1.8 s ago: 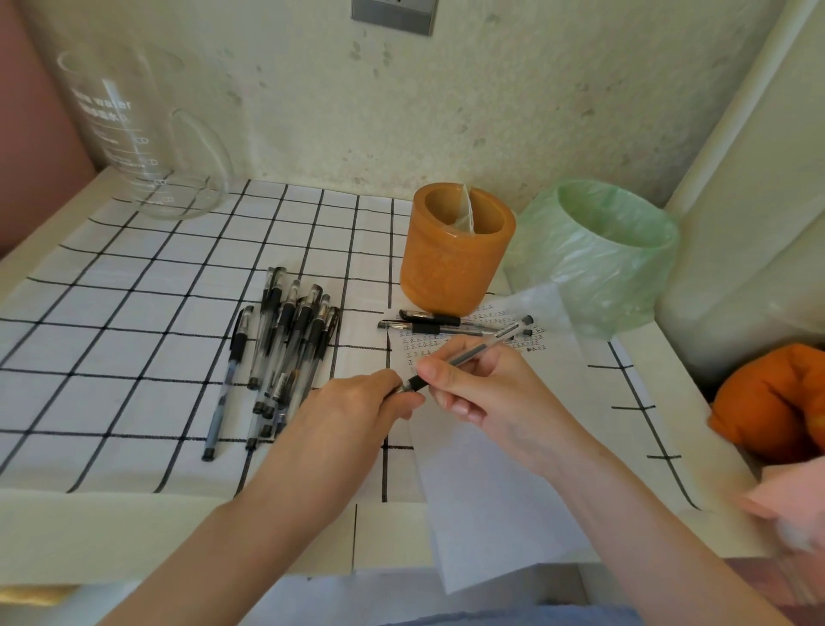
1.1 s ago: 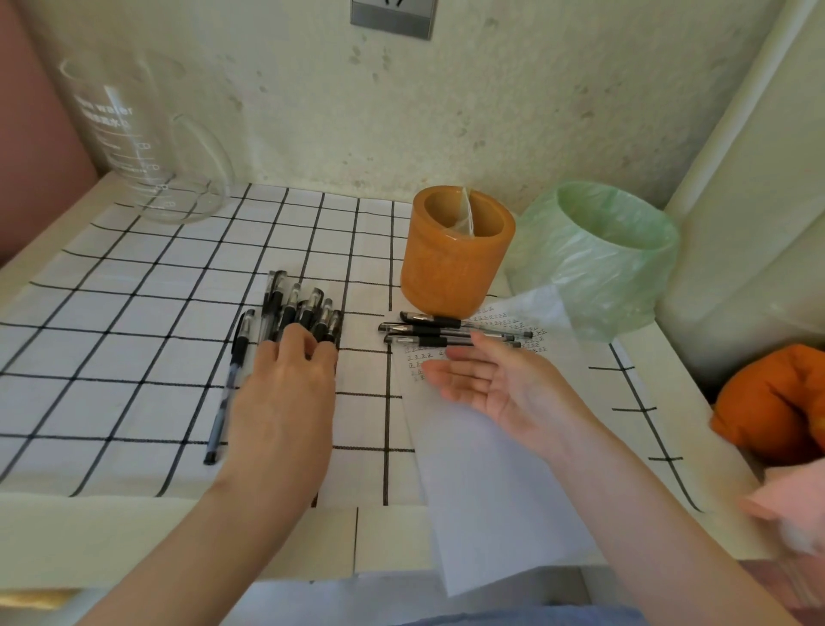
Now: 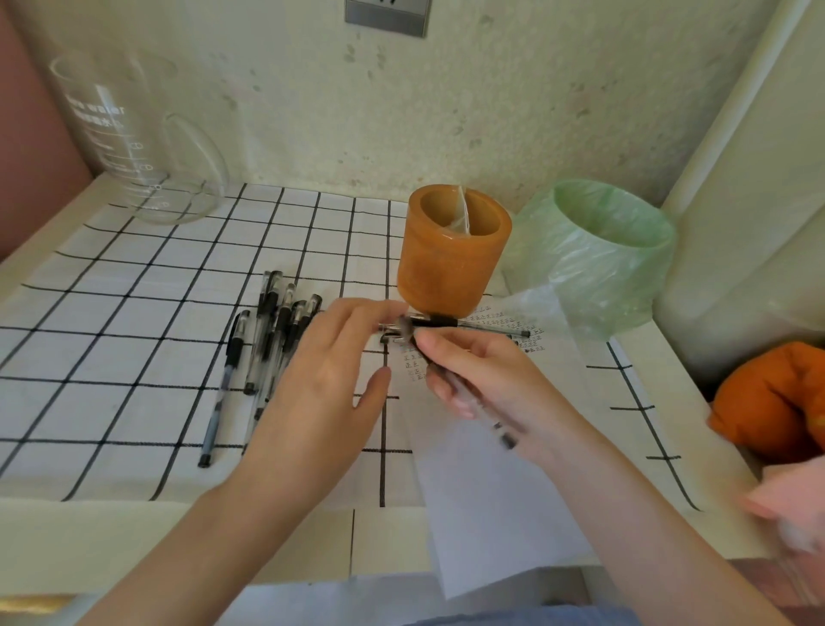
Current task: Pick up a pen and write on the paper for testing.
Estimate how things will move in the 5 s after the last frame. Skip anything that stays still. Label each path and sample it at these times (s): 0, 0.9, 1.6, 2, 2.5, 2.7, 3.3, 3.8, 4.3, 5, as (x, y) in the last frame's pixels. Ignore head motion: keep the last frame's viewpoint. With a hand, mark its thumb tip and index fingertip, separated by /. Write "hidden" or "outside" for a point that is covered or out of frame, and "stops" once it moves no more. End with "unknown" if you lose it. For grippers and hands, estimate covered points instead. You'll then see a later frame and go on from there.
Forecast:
clear capped pen with pale barrel: (462, 391) (466, 330) (520, 332) (502, 325) (497, 327) (497, 327) (497, 328) (495, 328) (495, 327) (505, 336)
left hand: (388, 368)/(410, 310) (428, 363)/(443, 352) (456, 460)/(455, 374) (447, 460)/(449, 375) (447, 457)/(447, 374) (445, 458)/(448, 375) (447, 456)/(450, 372) (446, 457)/(450, 375) (446, 457)/(446, 373) (424, 381)/(400, 302)
right hand: (416, 338)/(399, 342) (428, 324)/(422, 347) (457, 316)/(461, 337) (444, 325)/(455, 361) (443, 330)/(457, 363) (444, 329)/(465, 363) (446, 333)/(465, 363) (444, 335)/(464, 364) (447, 335)/(468, 361) (462, 318)/(464, 347)

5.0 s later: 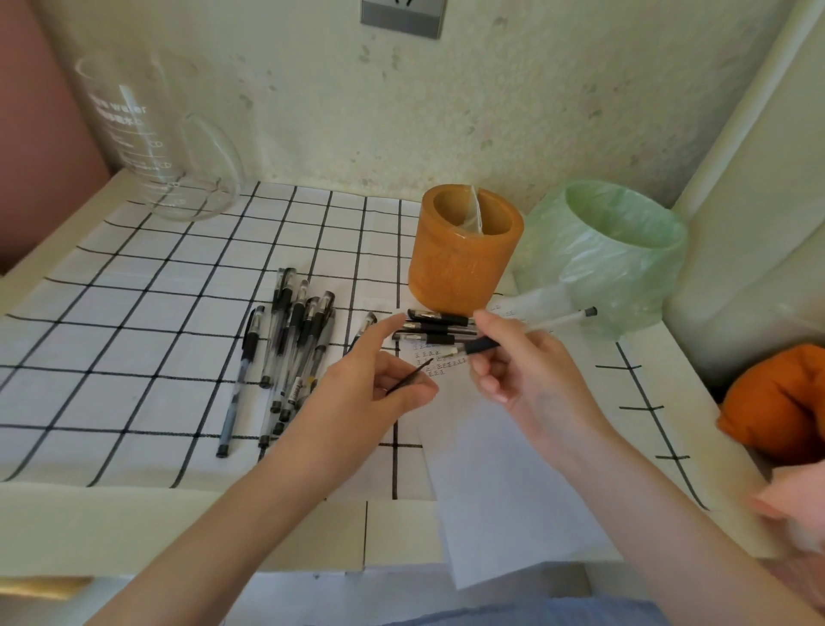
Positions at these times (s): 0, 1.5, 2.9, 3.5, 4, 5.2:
clear capped pen with pale barrel: (518, 333) (487, 351) (452, 338) stops
black gel pen with cap: (357, 338) (357, 338) (481, 344) (540, 315) (519, 337) (517, 331)
left hand: (436, 377)/(413, 300) (430, 358)/(406, 366) (442, 372)/(451, 386) (460, 406)/(449, 375) (463, 468)/(462, 375) (458, 462)/(461, 374)
right hand: (475, 316)/(476, 344) (463, 325)/(438, 356) (429, 353)/(447, 364) (503, 305)/(503, 317) (464, 316)/(462, 343) (462, 330)/(477, 360)

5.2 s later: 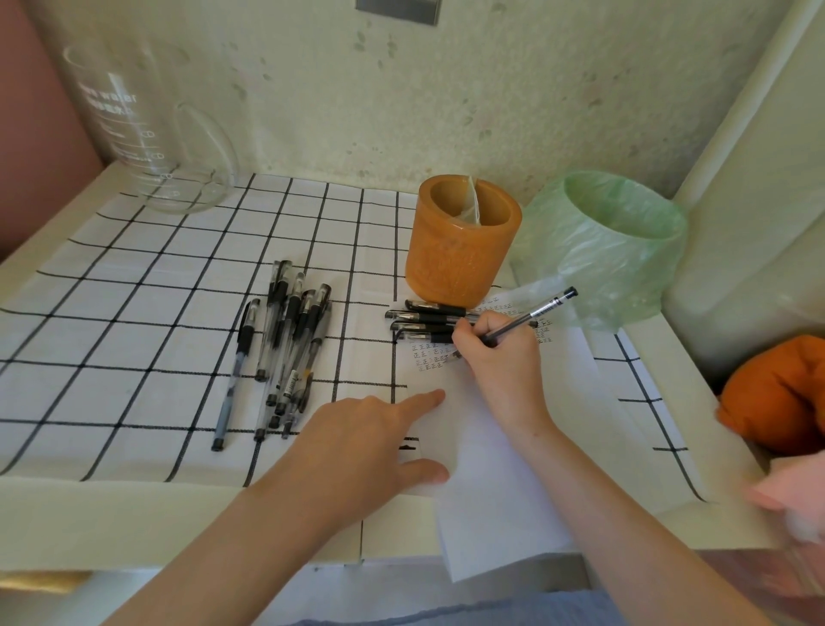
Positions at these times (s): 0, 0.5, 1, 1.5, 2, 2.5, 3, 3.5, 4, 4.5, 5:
black gel pen with cap: (516, 323) (515, 323) (513, 323) (515, 322) (515, 322) (540, 331) (497, 347) (482, 335) (472, 345) (468, 312) (461, 313)
black gel pen with cap and label: (304, 338) (304, 338) (304, 338) (304, 338) (304, 338) (304, 338) (304, 338) (304, 338) (304, 338) (304, 338) (307, 321)
grey retractable click pen: (305, 363) (305, 363) (305, 363) (305, 363) (305, 363) (305, 363) (305, 363) (305, 363) (305, 363) (320, 348) (335, 334)
left hand: (456, 455)/(458, 367) (457, 454)/(460, 366) (456, 454)/(459, 365) (456, 455)/(460, 365) (454, 457)/(456, 372) (417, 377)/(431, 291) (431, 389)/(437, 289) (425, 367)/(420, 395) (435, 371)/(426, 405) (309, 413)/(322, 374) (303, 371)/(317, 324)
right hand: (460, 323)/(475, 353) (461, 324)/(478, 353) (458, 326)/(473, 353) (462, 328)/(480, 353) (462, 329)/(481, 353) (485, 302)/(490, 335) (440, 330)/(471, 370) (447, 343)/(444, 360) (436, 348)/(431, 374) (484, 299)/(458, 313) (471, 320)/(446, 323)

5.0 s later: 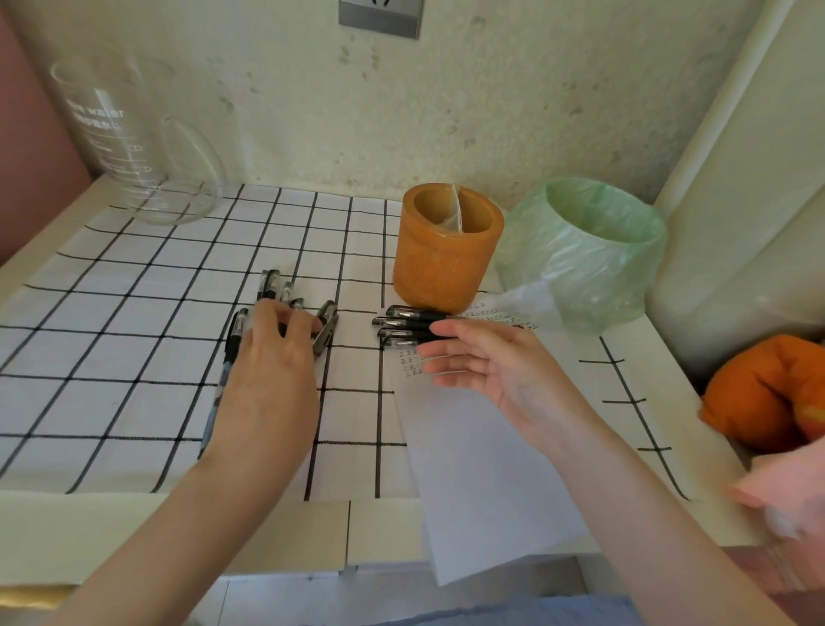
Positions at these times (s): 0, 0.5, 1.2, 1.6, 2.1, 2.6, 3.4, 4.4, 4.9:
black gel pen with cap and label: (294, 329) (404, 374) (458, 333) (453, 334) (512, 315) (510, 329) (503, 330) stops
grey retractable click pen: (321, 342) (300, 372) stops
left hand: (290, 379)/(304, 332) (414, 356)/(411, 339) (420, 369)/(440, 381) (436, 357)/(443, 373) (441, 425)/(449, 381) (443, 449)/(447, 372) stops
right hand: (454, 326)/(431, 329) (418, 354)/(401, 325) (421, 342)/(431, 342) (425, 333)/(432, 347) (482, 304)/(459, 302) (453, 324)/(469, 354) (453, 330)/(471, 356) stops

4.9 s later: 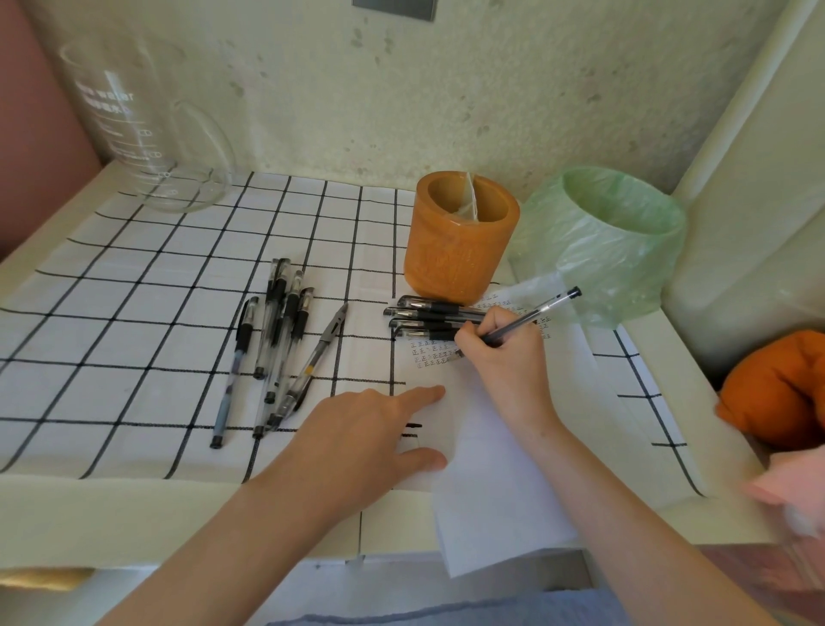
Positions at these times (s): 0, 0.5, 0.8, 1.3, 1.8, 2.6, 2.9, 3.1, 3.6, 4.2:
black gel pen with cap and label: (518, 321) (521, 319) (526, 320) (530, 316) (496, 331) (466, 336) (472, 325) (474, 312) (463, 301) (463, 301)
grey retractable click pen: (311, 363) (311, 363) (311, 363) (311, 363) (311, 363) (311, 363) (311, 363) (311, 363) (334, 340) (464, 341)
left hand: (454, 438)/(456, 363) (454, 439)/(457, 363) (431, 387)/(437, 338) (418, 362)/(414, 295) (439, 379)/(434, 304) (427, 373)/(424, 402) (411, 345)/(392, 361) (323, 376)/(323, 358) (328, 354)/(326, 327) (419, 326)/(403, 322)
right hand: (464, 326)/(484, 347) (466, 327)/(489, 346) (468, 319)/(488, 343) (477, 296)/(471, 326) (439, 318)/(442, 348) (434, 351)/(434, 368) (450, 319)/(436, 337) (463, 308)/(437, 322) (469, 318)/(449, 313) (437, 327)/(426, 327)

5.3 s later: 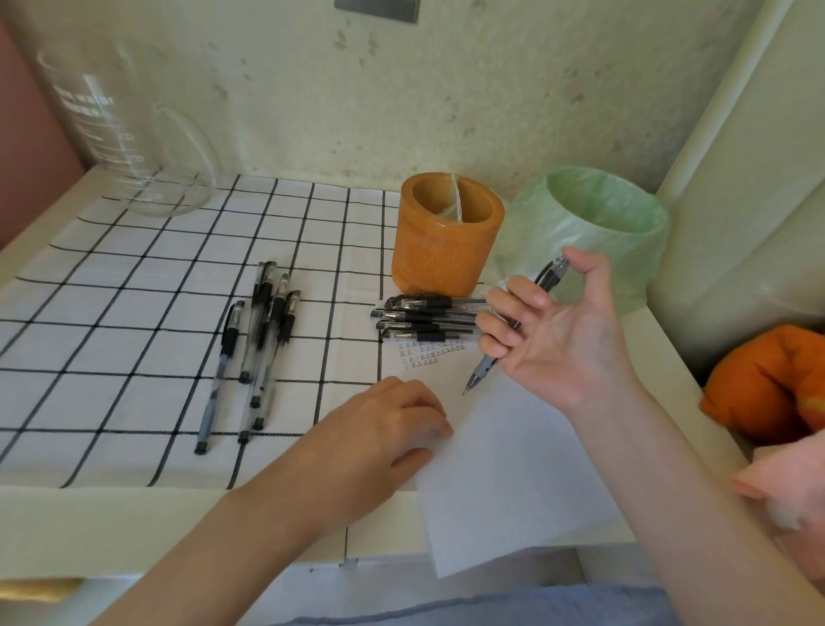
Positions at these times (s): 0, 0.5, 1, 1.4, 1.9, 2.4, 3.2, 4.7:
grey retractable click pen: (516, 325) (516, 318) (504, 322) (510, 321) (507, 323) (508, 323) (510, 322) (514, 300)
left hand: (438, 446)/(463, 431) (455, 455)/(476, 393) (455, 463)/(471, 401) stops
right hand: (563, 245)/(543, 309) (520, 266)/(444, 305) (465, 284)/(451, 328) (460, 314)/(473, 344) (460, 319)/(474, 348) (463, 320)/(476, 347) (463, 322)/(476, 346) (512, 255)/(485, 280)

